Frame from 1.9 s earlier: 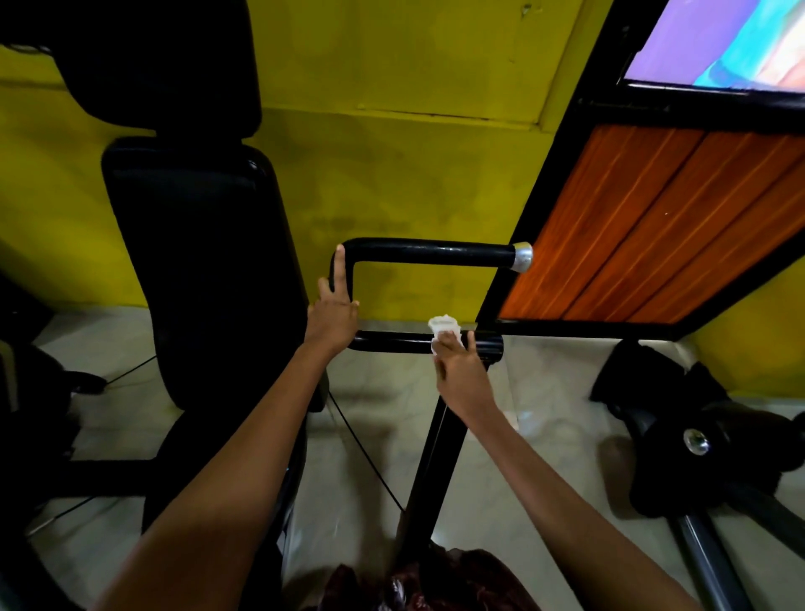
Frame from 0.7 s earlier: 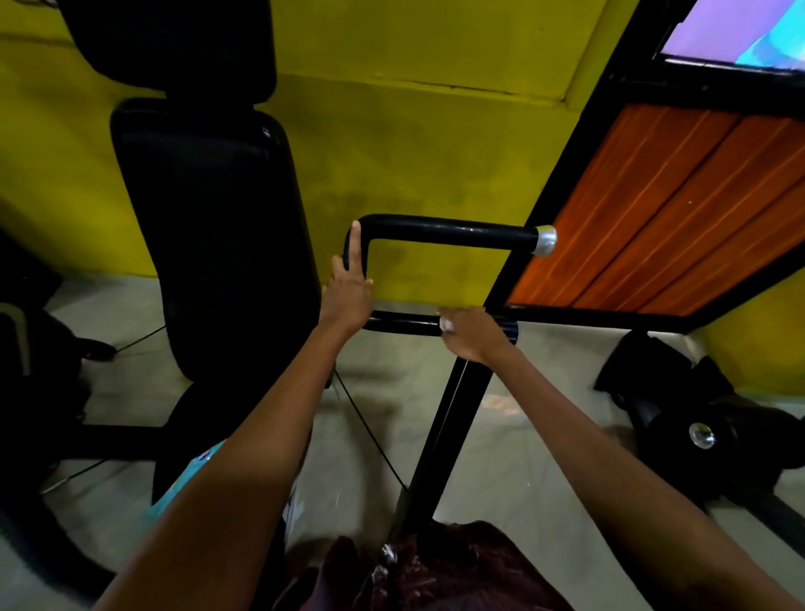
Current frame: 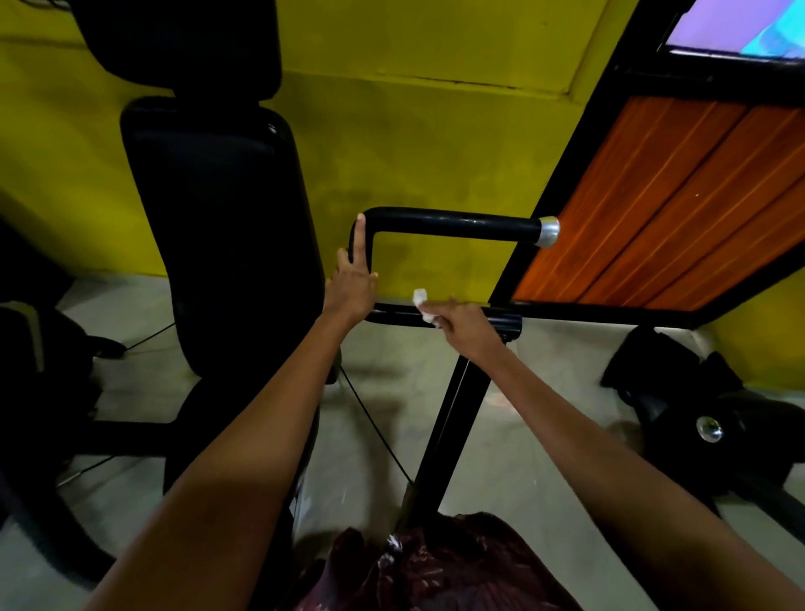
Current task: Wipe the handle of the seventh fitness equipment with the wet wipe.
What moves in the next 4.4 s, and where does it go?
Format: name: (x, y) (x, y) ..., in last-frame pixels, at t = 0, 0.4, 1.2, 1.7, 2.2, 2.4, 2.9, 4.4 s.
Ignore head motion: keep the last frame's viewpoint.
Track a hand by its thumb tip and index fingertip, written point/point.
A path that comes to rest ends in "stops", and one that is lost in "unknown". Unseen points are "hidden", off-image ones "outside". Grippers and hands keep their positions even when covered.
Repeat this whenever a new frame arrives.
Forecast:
white wet wipe: (424, 305) (408, 326) (173, 486) outside hidden hidden hidden hidden
left hand: (373, 273)/(354, 214) (381, 293)/(353, 241) (167, 511)/(152, 520) outside unknown
right hand: (441, 320)/(423, 306) (417, 326)/(406, 318) (181, 485)/(169, 459) outside unknown

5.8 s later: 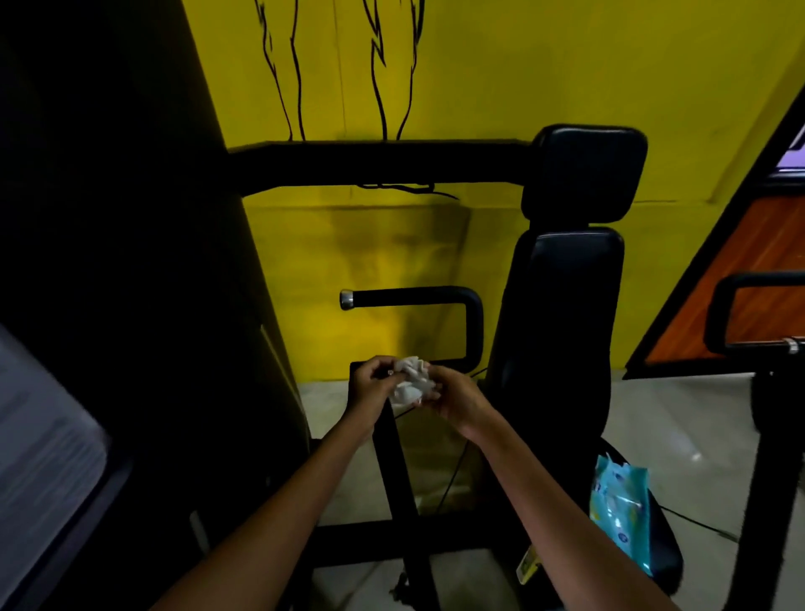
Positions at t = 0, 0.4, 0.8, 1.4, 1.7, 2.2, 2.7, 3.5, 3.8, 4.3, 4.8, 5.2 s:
white wet wipe: (410, 380) (430, 341) (462, 290) (413, 283) (386, 285) (411, 280) (421, 285) (484, 353) (462, 378) (428, 379) (394, 359) (405, 358)
left hand: (404, 371)/(402, 366) (425, 331)/(422, 323) (392, 293)/(389, 284) (366, 291)/(361, 279) (350, 286)/(357, 289) (344, 279)/(355, 284) (358, 286)/(358, 296) (379, 291)/(363, 297) (376, 292)/(362, 301) (376, 292)/(362, 300) (375, 292)/(366, 291) (386, 303)/(365, 299)
right hand: (425, 365)/(413, 368) (435, 337)/(433, 330) (468, 293)/(470, 285) (406, 299)/(401, 285) (399, 307)/(379, 295) (410, 299)/(396, 286) (439, 301)/(421, 287) (482, 365)/(487, 357) (450, 382)/(450, 376) (426, 385)/(423, 375) (411, 382)/(394, 366) (414, 378)/(401, 378)

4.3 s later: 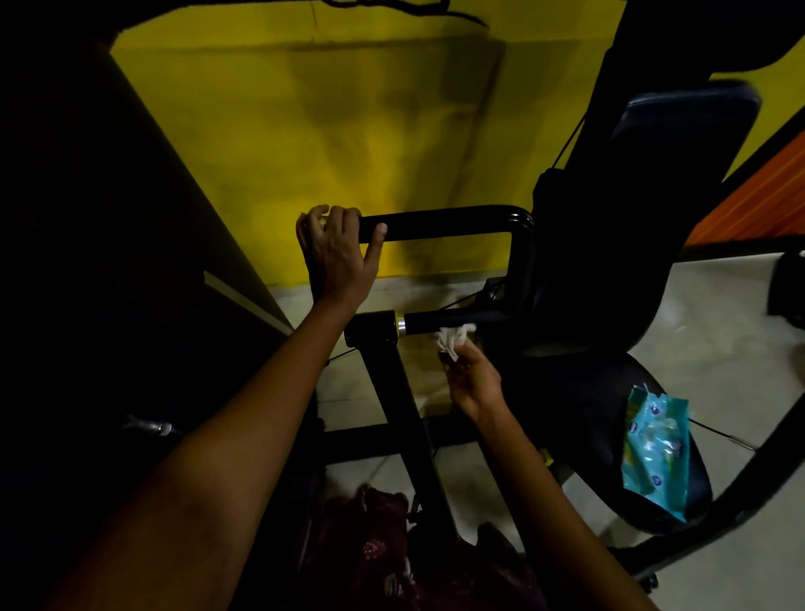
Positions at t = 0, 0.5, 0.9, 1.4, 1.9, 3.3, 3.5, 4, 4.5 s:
white wet wipe: (454, 339) (405, 315) (423, 315) (447, 305) (432, 305) (465, 305) (482, 314) (532, 253) (517, 214)
left hand: (375, 220)/(353, 229) (374, 222)/(359, 215) (393, 241)/(358, 227) (393, 253)/(355, 207) (392, 252)/(350, 208) (372, 248)/(347, 208) stops
right hand: (451, 346)/(447, 334) (431, 346)/(407, 325) (436, 345)/(418, 341) (451, 336)/(433, 318) (443, 336)/(421, 321) (485, 341)/(462, 316) (497, 339)/(479, 318) (542, 252)/(540, 227) (522, 234)/(511, 211)

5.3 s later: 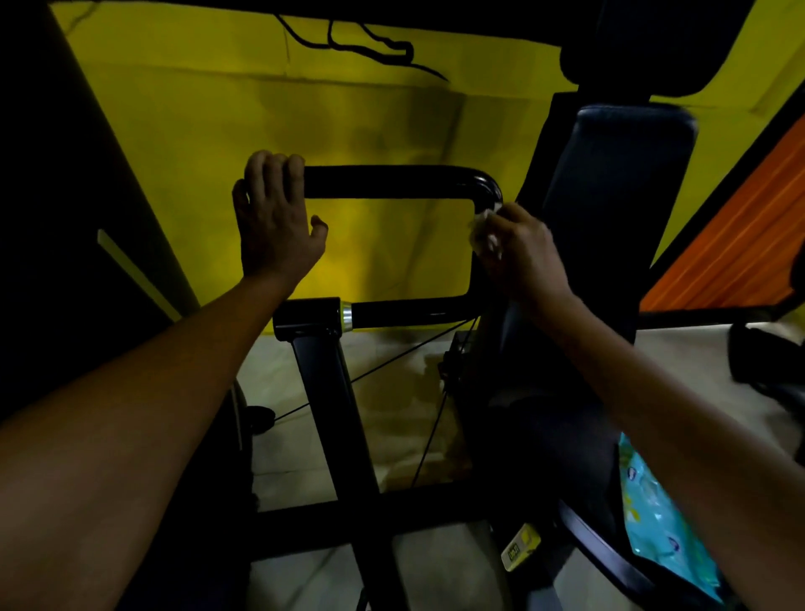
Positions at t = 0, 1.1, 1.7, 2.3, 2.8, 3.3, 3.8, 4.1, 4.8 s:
white wet wipe: (487, 232) (469, 284) (497, 313) (363, 337) (404, 334) (498, 295) (449, 285) (356, 295) (465, 257)
right hand: (478, 242)/(476, 243) (468, 298)/(461, 289) (500, 317)/(503, 316) (363, 343)/(363, 334) (405, 335)/(408, 325) (501, 296)/(503, 287) (448, 308)/(435, 299) (376, 310)/(356, 299) (477, 263)/(469, 248)

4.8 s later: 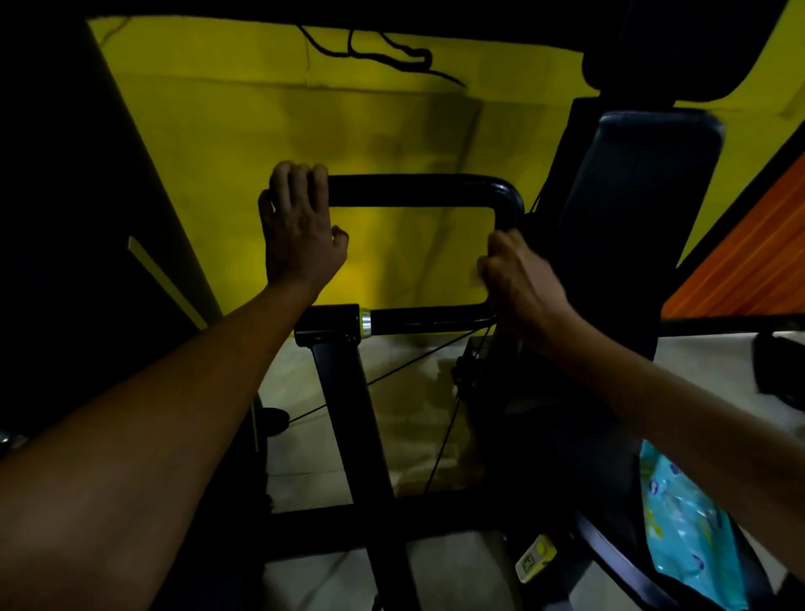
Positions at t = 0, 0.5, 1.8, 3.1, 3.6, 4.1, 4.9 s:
white wet wipe: (484, 266) (528, 211) (448, 188) (492, 277) (453, 342) (445, 312) (483, 258)
right hand: (497, 272)/(488, 256) (540, 219)/(541, 200) (447, 183)/(429, 166) (517, 278)/(498, 280) (442, 345)/(447, 335) (455, 319)/(451, 299) (482, 277)/(478, 261)

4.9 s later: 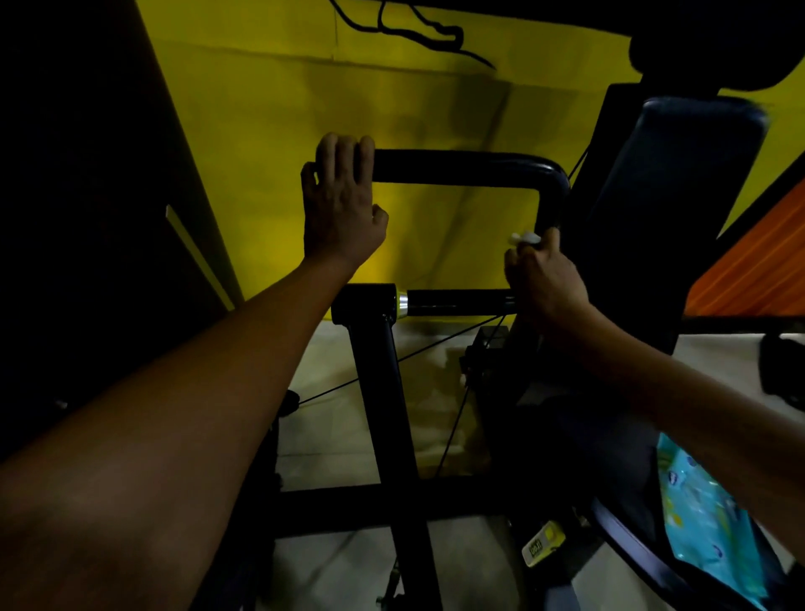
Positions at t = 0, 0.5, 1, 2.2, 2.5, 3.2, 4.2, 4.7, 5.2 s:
white wet wipe: (525, 241) (419, 270) (413, 288) (410, 306) (459, 323) (487, 342) hidden hidden hidden
left hand: (370, 205)/(356, 148) (390, 200)/(358, 141) (391, 199)/(358, 145) (401, 212)/(361, 136) (405, 218)/(377, 162) (465, 332)/(445, 320) unknown
right hand: (523, 260)/(518, 244) (413, 290)/(412, 282) (430, 307)/(411, 296) (444, 331)/(406, 307) (471, 312)/(457, 305) (508, 341)/(512, 345) unknown

